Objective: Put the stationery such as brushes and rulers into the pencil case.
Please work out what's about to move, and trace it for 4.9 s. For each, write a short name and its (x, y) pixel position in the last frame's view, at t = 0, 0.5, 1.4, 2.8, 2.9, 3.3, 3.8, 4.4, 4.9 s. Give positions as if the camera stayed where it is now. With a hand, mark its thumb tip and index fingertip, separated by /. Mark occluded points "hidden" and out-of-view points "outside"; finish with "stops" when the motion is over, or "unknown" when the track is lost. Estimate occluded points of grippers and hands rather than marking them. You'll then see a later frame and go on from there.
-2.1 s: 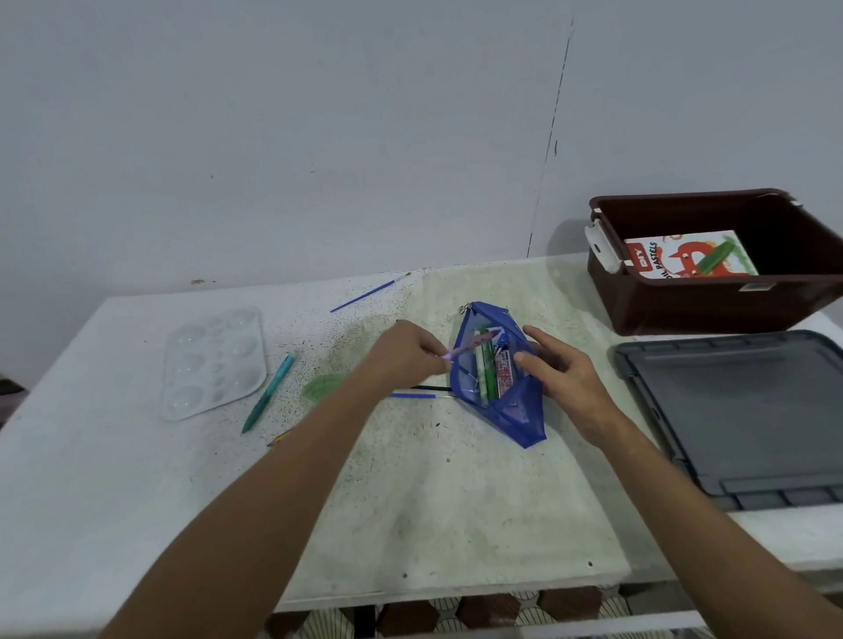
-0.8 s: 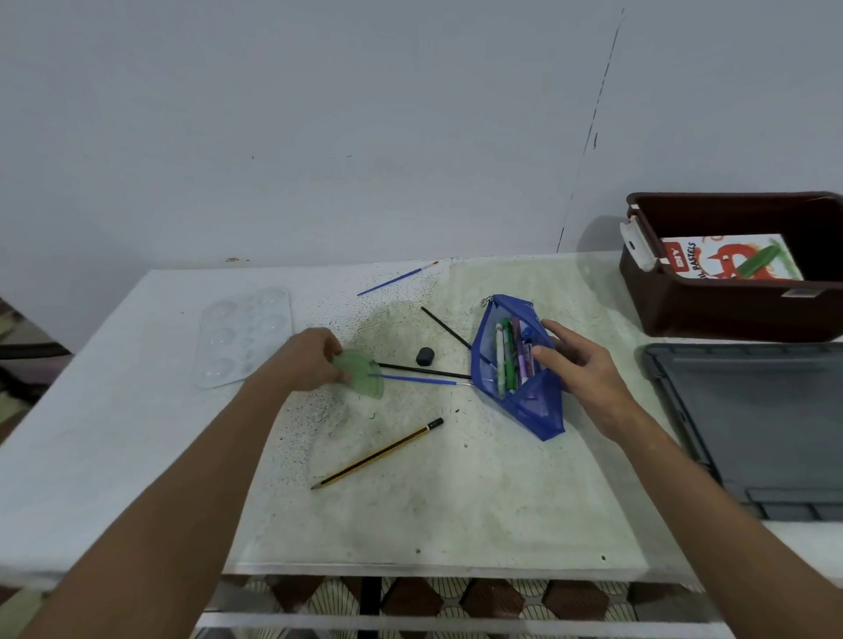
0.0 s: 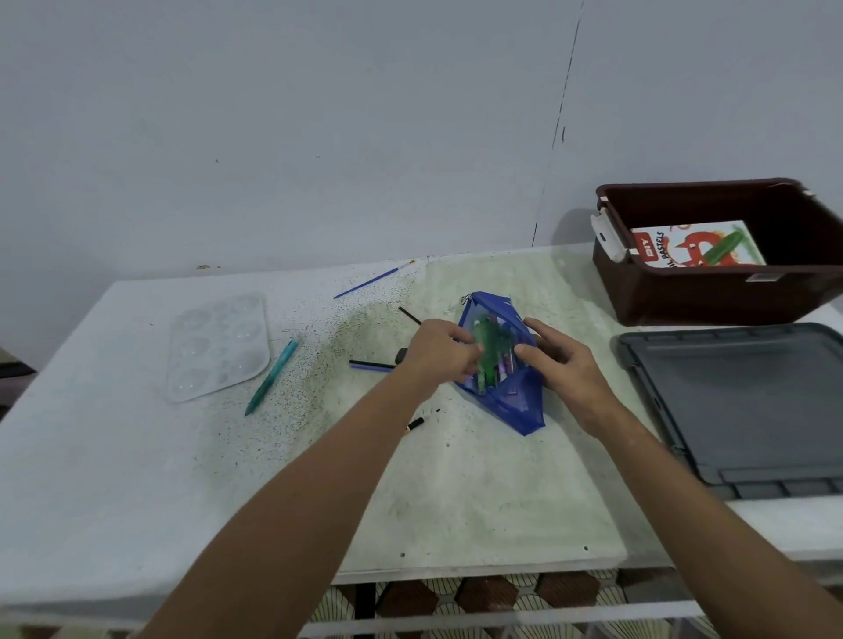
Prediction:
green plastic protractor: (491, 344) (470, 366) stops
teal pen: (271, 377) (281, 380) (300, 387) (485, 336) (485, 336) (485, 336) (485, 336) (485, 336) hidden
yellow and black pencil: (412, 426) (412, 426) (412, 426) (466, 371) (482, 373) (514, 351) (505, 370) stops
small black eraser: (400, 356) (400, 356) (400, 356) hidden hidden hidden (408, 354) (524, 366) (524, 366)
left hand: (482, 350)/(473, 344) (342, 350)/(335, 331) (287, 397)/(281, 380) (468, 352)/(465, 356) (480, 350)/(478, 351) (498, 323)/(492, 340) (410, 356)/(401, 354) (451, 330)/(448, 324) (494, 314)/(486, 331)
right hand: (517, 344)/(521, 315) (510, 341)/(512, 312) (501, 343)/(501, 316) (515, 339)/(518, 312) (520, 338)/(522, 311) (522, 339)/(522, 316) (519, 338)/(519, 318) (531, 342)/(534, 327) (536, 353)/(529, 333)

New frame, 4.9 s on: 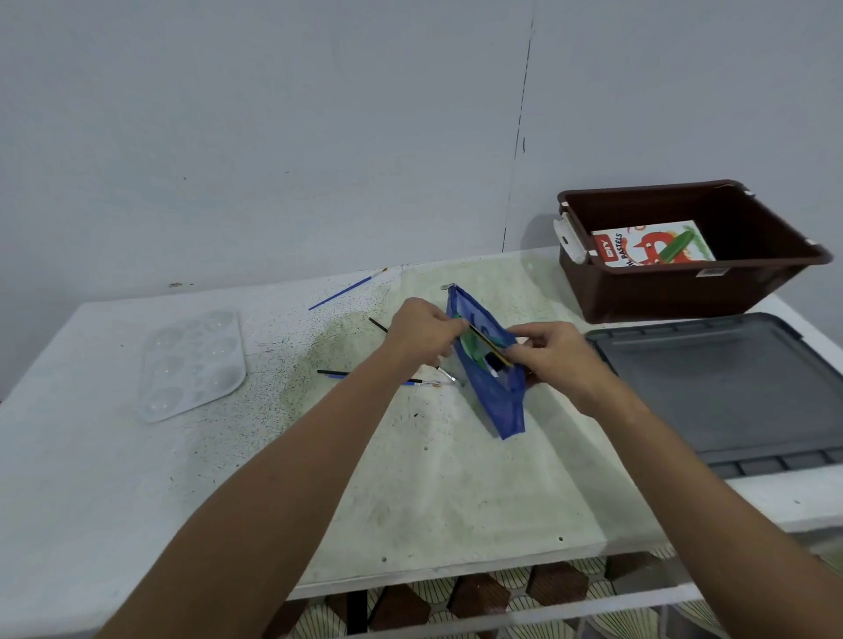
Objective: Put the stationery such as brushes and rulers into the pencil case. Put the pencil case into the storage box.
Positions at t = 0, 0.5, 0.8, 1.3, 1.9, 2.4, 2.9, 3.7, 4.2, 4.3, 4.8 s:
blue pencil case: (486, 361) (483, 369) (476, 381) (474, 384) (473, 392) (458, 379) (456, 365) (683, 193) (660, 222) stops
left hand: (464, 318)/(458, 335) (469, 342)/(461, 349) (465, 329)/(460, 353) (472, 299)/(469, 299) (460, 323)/(459, 319) (423, 396)/(426, 396) (413, 397)/(405, 356) (642, 207)/(614, 181) (626, 237)/(597, 224) (625, 240)/(586, 230) (625, 239)/(620, 221)
right hand: (506, 353)/(499, 335) (508, 353)/(502, 342) (505, 348)/(493, 353) (479, 312)/(469, 294) (470, 325)/(464, 318) (493, 312)/(486, 309) (512, 314)/(512, 317) (726, 216)/(729, 165) (690, 231)/(690, 205) (686, 221)/(683, 210) (695, 209)/(686, 198)

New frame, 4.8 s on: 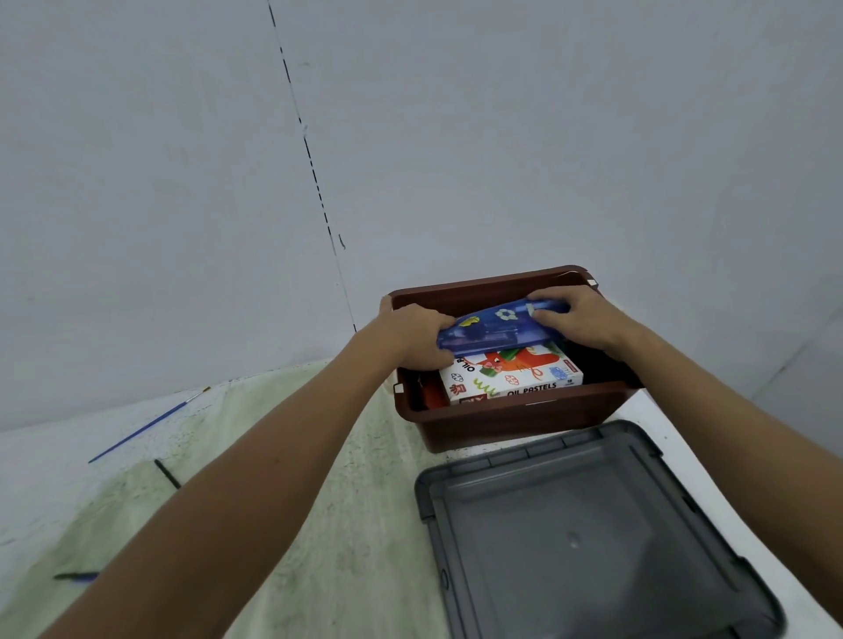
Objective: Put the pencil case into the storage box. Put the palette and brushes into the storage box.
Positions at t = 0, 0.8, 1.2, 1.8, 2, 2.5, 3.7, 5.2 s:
blue pencil case: (498, 327) (456, 347) stops
white paint palette: outside outside outside outside outside (3, 536) outside outside
bunch of blue and black paintbrushes: (78, 576) (78, 576) (78, 576) (78, 576) (78, 576) (78, 576) (78, 576) (116, 531)
left hand: (458, 349)/(459, 322) (423, 322)/(416, 300) (92, 458)/(92, 429) outside outside outside (18, 635)/(44, 556) (66, 529)/(100, 517)
right hand: (533, 307)/(529, 291) (461, 327)/(462, 286) (113, 458)/(119, 415) outside outside outside outside/(197, 562) (167, 527)/(177, 491)

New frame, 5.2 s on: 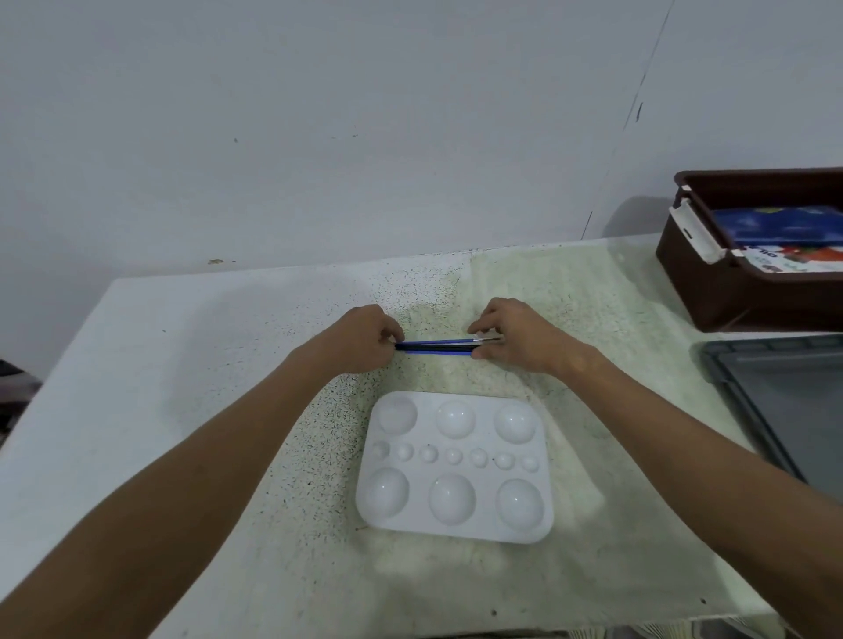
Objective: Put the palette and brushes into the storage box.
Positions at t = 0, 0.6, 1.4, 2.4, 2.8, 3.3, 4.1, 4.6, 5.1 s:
bunch of blue and black paintbrushes: (441, 347) (452, 347) (460, 348) (466, 349) (465, 350) (467, 358) (457, 450) (449, 451) (449, 450)
left hand: (388, 341)/(402, 339) (421, 348)/(421, 339) (405, 351)/(429, 346) (427, 349)/(426, 348) (425, 348)/(422, 354) (418, 355)/(418, 366) (421, 459)/(426, 445) (384, 454)/(381, 410) (379, 450)/(387, 424)
right hand: (472, 353)/(467, 329) (501, 348)/(491, 334) (525, 342)/(519, 329) (508, 349)/(513, 356) (508, 347)/(512, 356) (508, 361)/(496, 354) (506, 470)/(498, 444) (522, 481)/(524, 428) (529, 477)/(522, 440)

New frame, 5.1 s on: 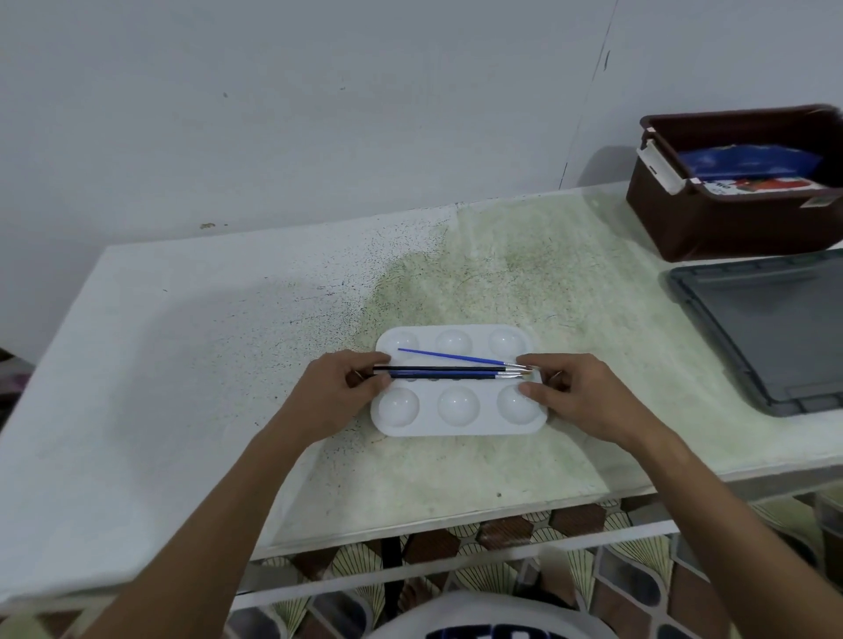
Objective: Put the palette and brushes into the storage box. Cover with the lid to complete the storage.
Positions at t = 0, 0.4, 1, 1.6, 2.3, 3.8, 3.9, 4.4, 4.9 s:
white paint palette: (458, 381) (463, 370) (606, 244) (821, 127) (792, 155) outside stops
bunch of blue and black paintbrushes: (450, 370) (458, 362) (589, 238) (791, 126) (757, 161) (771, 158) stops
gray plastic lid: (773, 328) (773, 328) (773, 328) (773, 328) (773, 328) (766, 340) (766, 339) (802, 291) outside
left hand: (387, 375)/(392, 353) (402, 372)/(407, 345) (523, 253)/(520, 238) (745, 130)/(728, 124) (722, 158)/(705, 148) (779, 343)/(697, 289) (783, 345)/(706, 290) (834, 302)/(749, 217) (835, 78)/(800, 17)
right hand: (522, 386)/(514, 357) (524, 372)/(511, 357) (669, 244)/(652, 226) outside (824, 166)/(800, 151) outside outside outside outside

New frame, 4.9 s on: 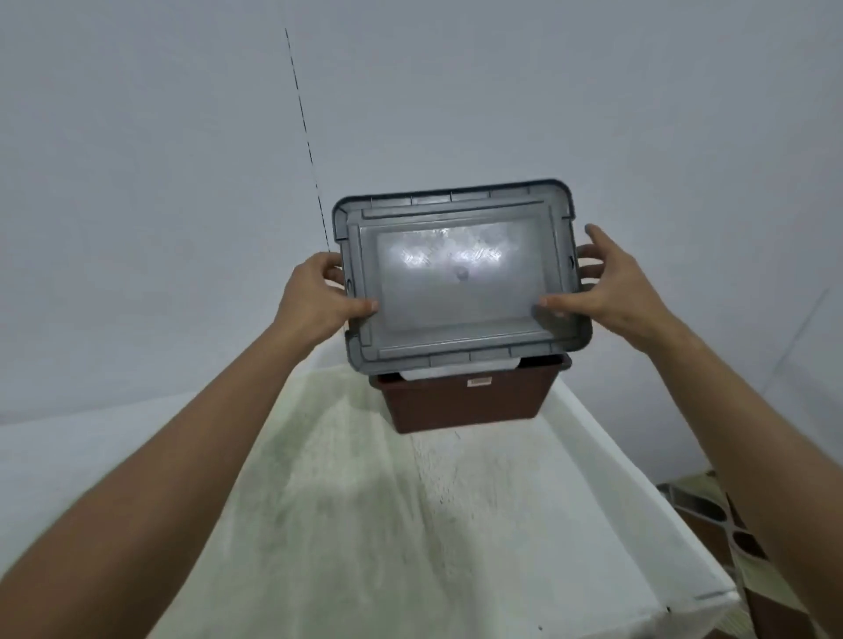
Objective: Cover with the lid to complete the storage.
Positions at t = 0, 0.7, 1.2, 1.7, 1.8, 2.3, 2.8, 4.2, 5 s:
gray plastic lid: (460, 275) (469, 280) (461, 316) (462, 333) (462, 335) (463, 342) (463, 341) (240, 411) (121, 408)
brown storage box: (470, 394) (470, 394) (470, 394) (470, 394) (470, 394) (470, 394) (470, 394) (184, 491) (1, 501)
left hand: (381, 308)/(356, 269) (353, 296)/(369, 284) (384, 341)/(376, 314) (389, 369)/(376, 331) (391, 369)/(375, 334) (381, 343)/(357, 354) (381, 345)/(374, 358) (134, 454)/(100, 416) outside
right hand: (536, 301)/(578, 226) (563, 277)/(545, 283) (541, 357)/(540, 302) (538, 368)/(544, 311) (538, 367)/(543, 312) (529, 333)/(549, 327) (532, 337)/(546, 319) (245, 459)/(305, 378) (84, 468)/(193, 392)

